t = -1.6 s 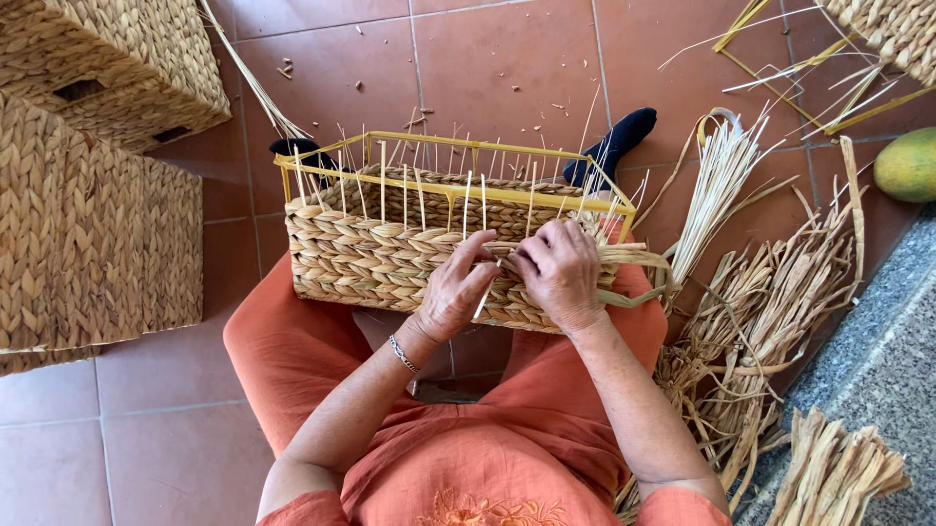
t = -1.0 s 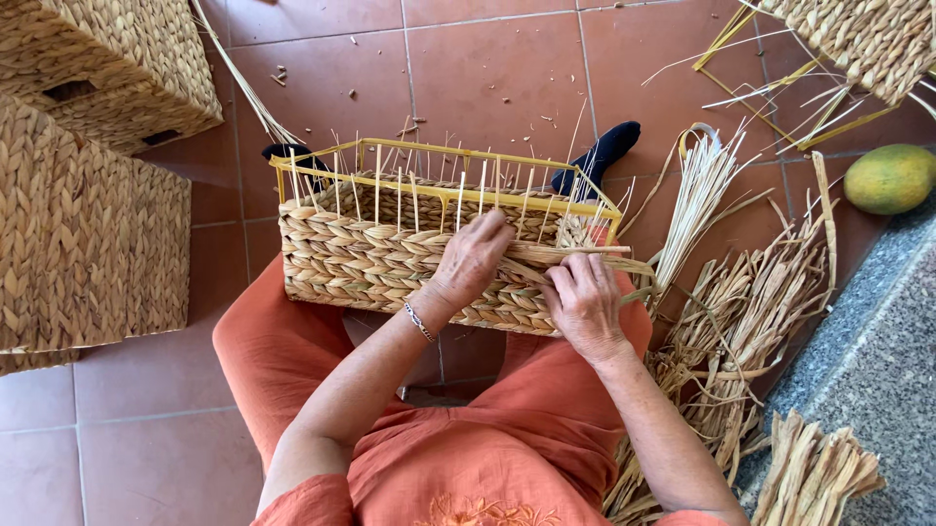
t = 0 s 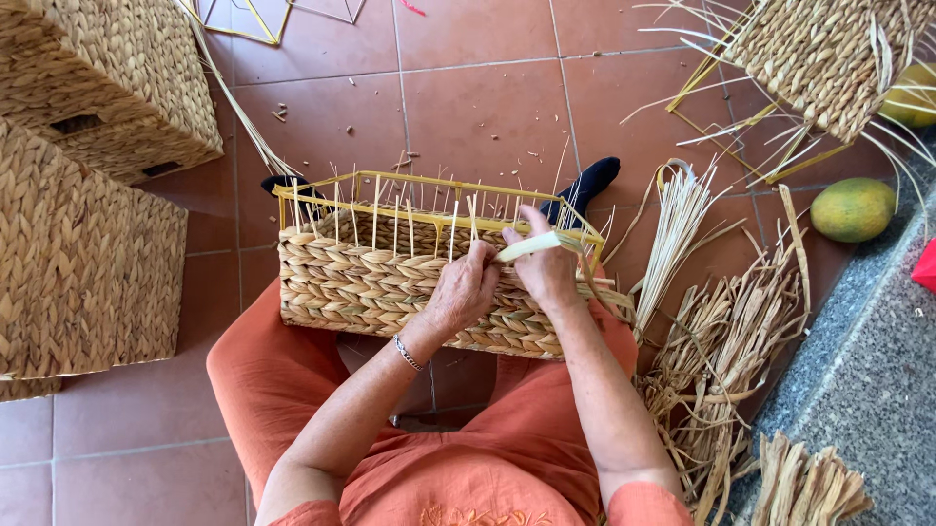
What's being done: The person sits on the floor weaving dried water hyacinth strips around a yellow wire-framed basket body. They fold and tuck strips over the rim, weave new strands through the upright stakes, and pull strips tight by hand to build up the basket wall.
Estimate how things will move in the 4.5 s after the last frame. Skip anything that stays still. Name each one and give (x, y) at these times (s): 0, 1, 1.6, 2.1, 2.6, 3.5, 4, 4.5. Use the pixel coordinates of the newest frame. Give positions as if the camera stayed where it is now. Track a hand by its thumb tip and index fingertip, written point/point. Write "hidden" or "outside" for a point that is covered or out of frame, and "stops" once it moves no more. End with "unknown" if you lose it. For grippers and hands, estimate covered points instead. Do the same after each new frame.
dried water hyacinth weaving strips: (534, 247) (533, 263) (522, 282) (573, 300) (550, 290) (548, 244) (553, 253) (545, 270)
left hand: (494, 264)/(490, 253) (505, 277)/(506, 270) (500, 274)/(496, 272) (509, 259)/(504, 235) (509, 261)/(512, 253) (517, 269)/(510, 258) (520, 275)/(517, 260) (514, 285)/(525, 273)
right hand: (506, 235)/(518, 214) (542, 252)/(538, 248) (525, 280)/(550, 279) (667, 313)/(693, 323) (564, 310)/(568, 293) (539, 279)/(543, 270) (529, 288)/(526, 283) (539, 276)/(554, 265)

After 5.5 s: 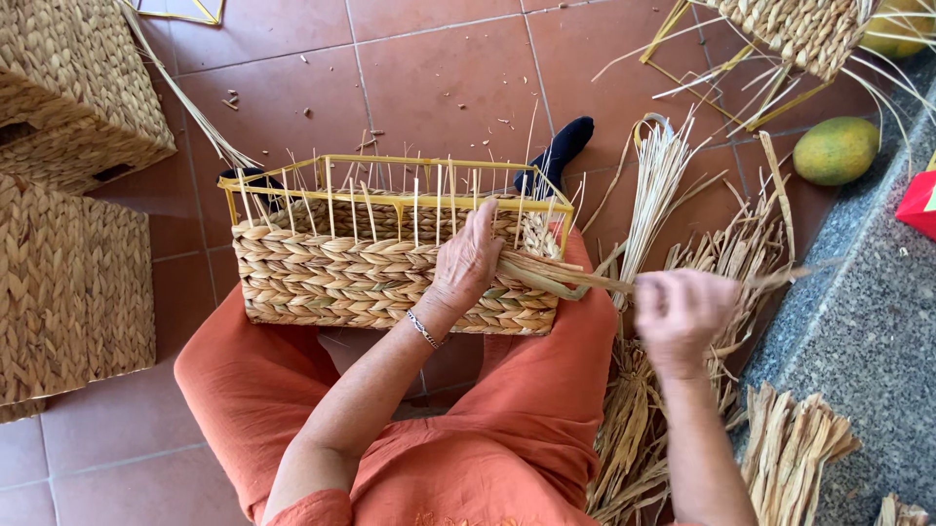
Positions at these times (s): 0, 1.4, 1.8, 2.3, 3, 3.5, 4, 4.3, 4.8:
dried water hyacinth weaving strips: (563, 275) (546, 243) (540, 250) (548, 274) (567, 265) (548, 265) (560, 260) (554, 216) (582, 251)
left hand: (500, 241)/(489, 200) (512, 259)/(522, 242) (508, 267)/(514, 256) (514, 237)/(505, 231) (513, 241)/(508, 230) (515, 245)/(512, 238) (523, 257)/(522, 253) (521, 243)/(514, 229) (529, 259)/(537, 243)
right hand: (629, 274)/(643, 281) (521, 265)/(522, 254) (531, 254)/(556, 238) (556, 285)/(582, 289) (622, 272)/(633, 265) (542, 306)/(556, 271) (576, 267)/(574, 262) (543, 251)/(550, 229) (538, 274)/(539, 266)

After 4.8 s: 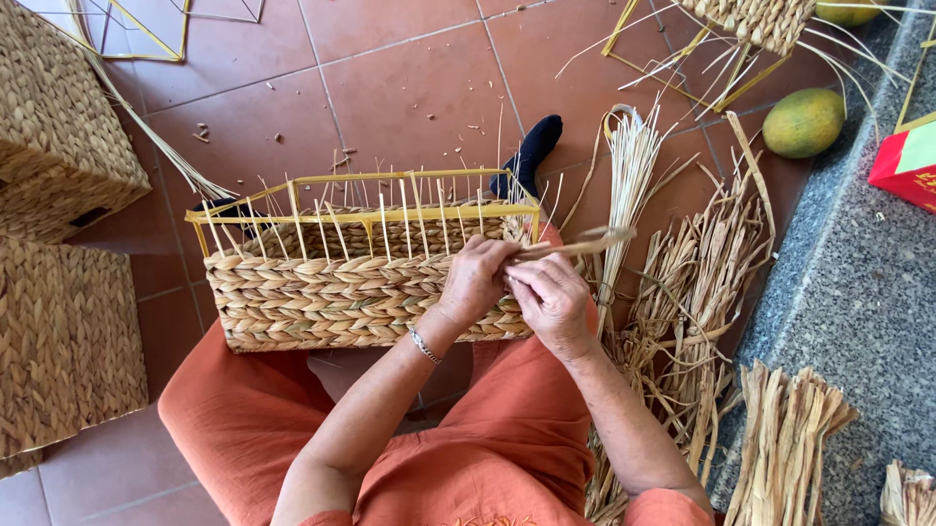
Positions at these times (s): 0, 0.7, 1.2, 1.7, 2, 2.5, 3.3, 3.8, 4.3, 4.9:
dried water hyacinth weaving strips: (556, 250) (522, 277) (540, 280) (565, 238) (547, 212) (538, 217) (546, 259) (561, 261) (553, 251) (553, 241)
left hand: (506, 263)/(512, 247) (497, 268)/(498, 257) (501, 256)/(515, 232) (529, 262)/(531, 237) (537, 246)/(533, 228) (537, 257)/(538, 232) (418, 317)/(423, 308) (512, 268)/(516, 250) (523, 254)/(519, 263) (509, 232)/(497, 237)
right hand: (515, 277)/(515, 270) (524, 264)/(538, 260) (540, 304)/(556, 289) (607, 237)/(605, 240) (556, 231)/(562, 222) (537, 224)/(552, 216) (597, 217)/(583, 224) (623, 250)/(593, 246) (569, 236)/(574, 230) (573, 240)/(571, 248)

